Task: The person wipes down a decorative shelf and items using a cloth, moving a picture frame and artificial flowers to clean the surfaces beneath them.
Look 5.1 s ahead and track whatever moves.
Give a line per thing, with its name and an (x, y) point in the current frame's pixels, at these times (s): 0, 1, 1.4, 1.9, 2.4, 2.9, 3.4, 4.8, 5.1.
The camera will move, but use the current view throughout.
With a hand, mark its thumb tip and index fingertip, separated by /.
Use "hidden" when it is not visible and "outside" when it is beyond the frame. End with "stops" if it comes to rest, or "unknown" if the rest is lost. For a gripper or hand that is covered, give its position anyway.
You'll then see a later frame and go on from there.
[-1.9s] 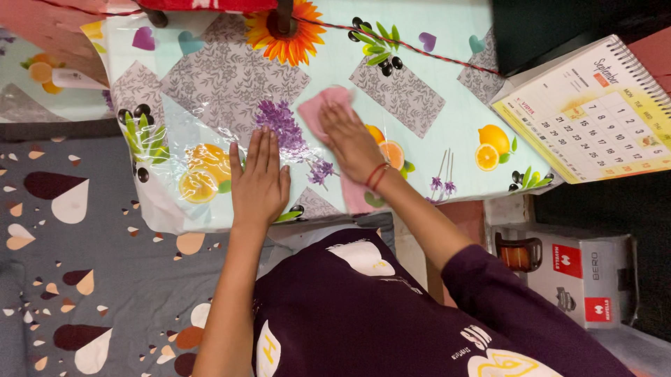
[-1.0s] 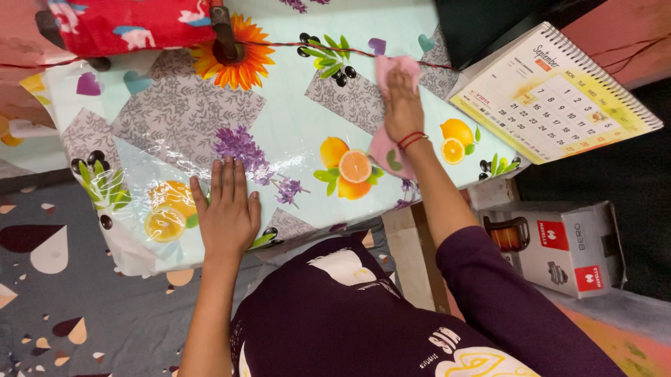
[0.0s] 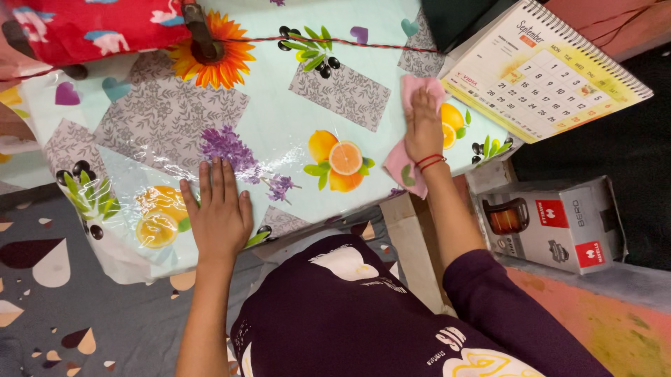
pink printed cloth: (416, 131) (306, 181) (385, 156) (308, 152) (399, 100) (446, 144) (492, 153) outside outside
left hand: (244, 194)/(223, 162) (246, 193)/(228, 161) (243, 192)/(227, 161) (252, 193)/(236, 163) (253, 193)/(237, 163) (253, 191)/(237, 162) (253, 190)/(237, 161) outside outside
right hand: (404, 111)/(408, 92) (303, 200)/(295, 176) (365, 192)/(376, 141) (298, 153)/(290, 125) (393, 84)/(401, 63) (443, 127)/(450, 108) (493, 145)/(502, 135) outside outside

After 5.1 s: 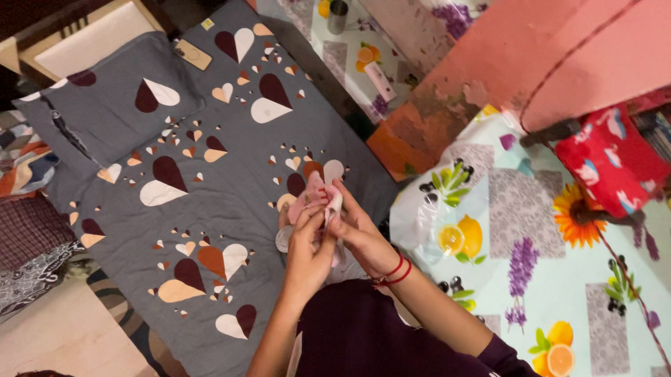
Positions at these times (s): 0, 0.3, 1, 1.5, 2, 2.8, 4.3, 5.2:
pink printed cloth: (318, 204) (285, 113) outside outside outside outside outside outside
left hand: (335, 225)/(334, 205) (273, 128)/(265, 88) outside outside outside outside outside outside
right hand: (334, 221)/(331, 182) (289, 118)/(271, 106) outside outside outside outside outside outside

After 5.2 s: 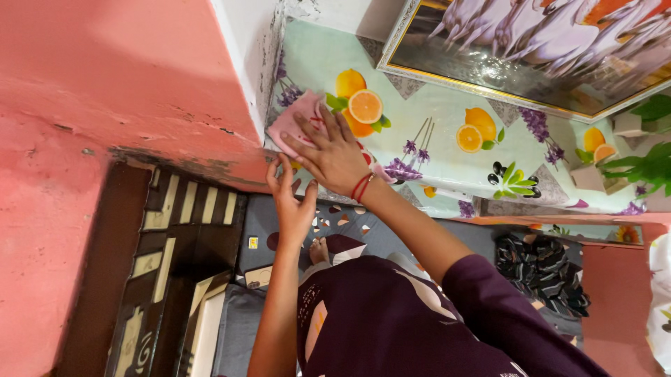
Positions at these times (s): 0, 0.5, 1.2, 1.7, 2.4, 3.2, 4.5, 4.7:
pink printed cloth: (312, 131) (474, 151) (396, 146) (469, 156) (336, 153) (328, 146) (351, 141) (350, 146)
left hand: (312, 183)/(285, 153) (307, 181)/(277, 149) (306, 177)/(273, 158) (296, 185)/(265, 155) (287, 198)/(284, 162) (283, 195)/(287, 162) (345, 184)/(316, 126) (342, 184)/(319, 126)
right hand: (301, 159)/(288, 132) (461, 152)/(469, 126) (395, 179)/(389, 145) (463, 171)/(465, 141) (313, 181)/(290, 158) (301, 151)/(285, 120) (330, 165)/(326, 137) (330, 171)/(322, 140)

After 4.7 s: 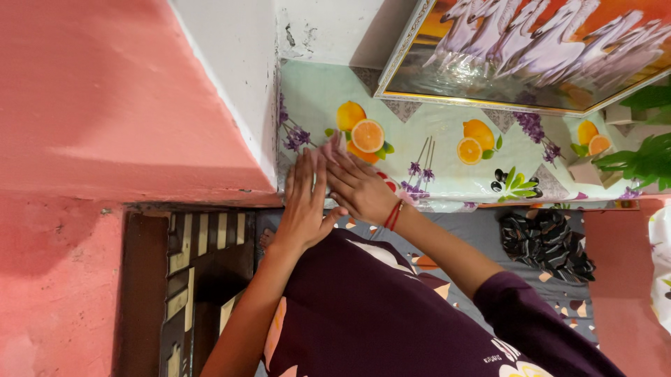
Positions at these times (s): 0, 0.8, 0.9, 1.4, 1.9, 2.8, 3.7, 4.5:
pink printed cloth: (351, 170) (341, 137) (366, 148) (379, 163) (333, 138) (461, 172) (352, 143) (352, 134)
left hand: (348, 210)/(320, 156) (354, 217)/(334, 160) (352, 213)/(331, 160) (345, 210)/(315, 164) (355, 214)/(327, 160) (351, 204)/(319, 161) (357, 185)/(316, 139) (352, 183)/(312, 141)
right hand: (334, 195)/(324, 168) (336, 140)/(322, 102) (366, 145)/(353, 106) (374, 172)/(361, 135) (304, 134)/(291, 107) (454, 159)/(454, 130) (303, 113)/(301, 97) (298, 98)/(300, 83)

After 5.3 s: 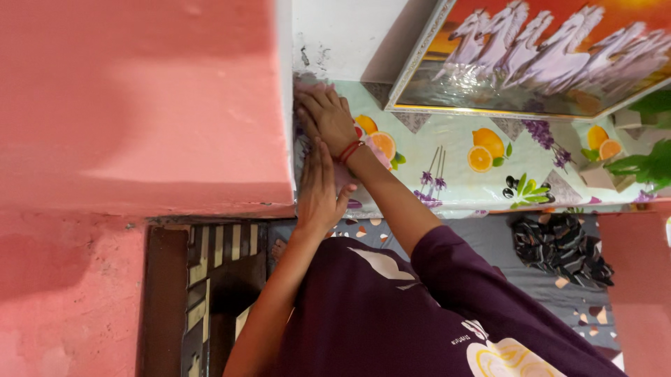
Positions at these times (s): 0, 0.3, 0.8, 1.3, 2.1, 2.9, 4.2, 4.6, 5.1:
pink printed cloth: (341, 131) (338, 125) (341, 119) (350, 130) (331, 117) (326, 115) (333, 136) (338, 139) (338, 142)
right hand: (302, 114)/(298, 95) (316, 117)/(301, 96) (326, 112)/(316, 92) (342, 117)/(331, 91) (314, 107)/(301, 89) (314, 107)/(301, 89) (312, 127)/(305, 102) (326, 131)/(313, 106) (317, 132)/(305, 110)

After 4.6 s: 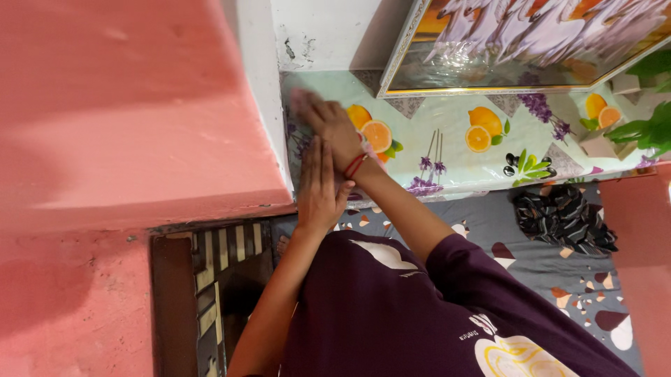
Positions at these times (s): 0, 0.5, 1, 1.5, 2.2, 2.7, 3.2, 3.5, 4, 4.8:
pink printed cloth: (335, 134) (335, 138) (345, 149) (352, 147) (347, 170) (345, 177) (360, 162) (381, 164) (389, 174) (389, 174)
artificial yellow-pink flowers in a small pot: (633, 134) (633, 134) (633, 134) (633, 134) (633, 134) (633, 134) (633, 134) (633, 134) (633, 134) outside
left hand: (354, 181)/(324, 143) (354, 185)/(326, 145) (352, 187)/(327, 147) (352, 191)/(330, 151) (353, 193)/(334, 153) (350, 192)/(326, 149) (348, 189)/(323, 147) (347, 184)/(326, 147) (358, 183)/(323, 146) (358, 177)/(320, 146)
right hand: (322, 127)/(308, 102) (314, 128)/(300, 107) (329, 143)/(316, 123) (333, 139)/(325, 120) (327, 166)/(319, 145) (325, 179)/(317, 153) (359, 168)/(349, 140) (381, 157)/(368, 132) (545, 148)/(583, 142) (582, 143)/(631, 141)

